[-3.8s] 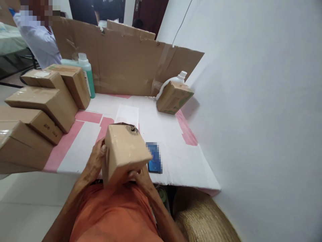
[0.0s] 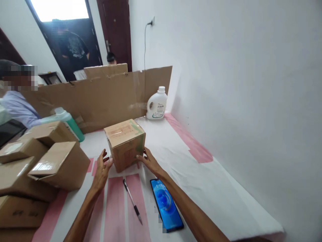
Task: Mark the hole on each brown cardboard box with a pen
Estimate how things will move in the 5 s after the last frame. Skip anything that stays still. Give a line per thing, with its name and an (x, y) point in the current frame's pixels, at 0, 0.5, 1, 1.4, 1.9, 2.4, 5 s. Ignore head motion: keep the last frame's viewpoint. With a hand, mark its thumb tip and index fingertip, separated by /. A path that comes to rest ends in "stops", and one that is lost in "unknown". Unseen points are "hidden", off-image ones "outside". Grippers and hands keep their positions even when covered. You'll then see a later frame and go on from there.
cardboard box with green print: (126, 144) (102, 179) (87, 222) outside (62, 229) (72, 218) outside
left hand: (111, 156)/(108, 149) (77, 208)/(79, 183) outside/(69, 215) outside/(47, 230) unknown
right hand: (136, 155)/(136, 147) (125, 184)/(123, 179) (131, 209)/(121, 188) outside/(107, 201) (95, 225)/(101, 185) (107, 210)/(101, 197) outside/(82, 211)

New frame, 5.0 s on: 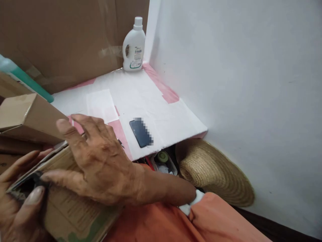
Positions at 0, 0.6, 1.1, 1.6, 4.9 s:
cardboard box with green print: (68, 202) (74, 210) (79, 199) (81, 192) hidden
black and clear pen: (121, 143) (121, 143) (121, 143) (109, 139) (105, 137)
right hand: (42, 170)/(56, 127) (20, 199)/(57, 158) (110, 145)/(112, 137) (119, 143)/(119, 143) (137, 142)/(146, 134)

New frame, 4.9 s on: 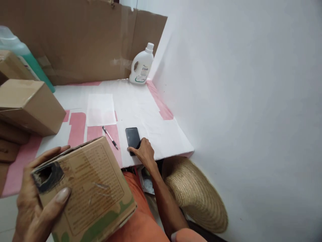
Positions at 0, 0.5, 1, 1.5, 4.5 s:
cardboard box with green print: hidden (89, 199) (80, 206) (62, 224) (77, 200)
black smartphone: (133, 140) (142, 138) (97, 165) (68, 188) (120, 161)
right hand: (130, 148)/(139, 142) (139, 141)/(137, 139) (127, 146)/(79, 175) (95, 166)/(64, 185) (144, 151)/(100, 166)

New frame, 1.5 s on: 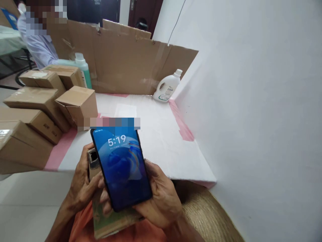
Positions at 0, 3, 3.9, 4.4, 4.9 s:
cardboard box with green print: (101, 198) (114, 183) (119, 171) stops
black smartphone: (122, 167) (153, 159) (162, 149) (158, 151) (159, 152)
left hand: (105, 170)/(101, 146) (108, 162)/(101, 140) (111, 148)/(100, 130) (108, 150)/(98, 131) (109, 151)/(98, 131)
right hand: (143, 157)/(115, 165) (182, 155)/(144, 158) (172, 145)/(161, 143) (170, 146)/(158, 146) (171, 148)/(160, 148)

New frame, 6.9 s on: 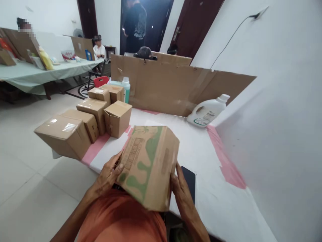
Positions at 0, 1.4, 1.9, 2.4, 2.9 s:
plain brown cardboard box: (118, 118) (118, 118) (118, 118) (118, 118) (129, 127)
cardboard box with green print: (148, 165) (220, 121) (215, 122) stops
left hand: (123, 163)/(127, 151) (216, 110)/(209, 105) (202, 126)/(193, 123) (122, 128)/(112, 124) (124, 138)/(120, 132)
right hand: (170, 172)/(167, 160) (240, 122)/(232, 127) (208, 129)/(209, 132) (141, 105)/(137, 107) (144, 120)/(140, 126)

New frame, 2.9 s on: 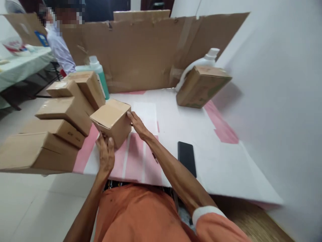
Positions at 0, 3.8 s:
plain brown cardboard box: (113, 122) (132, 180)
left hand: (109, 137)/(104, 130) (115, 161)/(112, 144)
right hand: (126, 109)/(125, 116) (163, 170)/(144, 146)

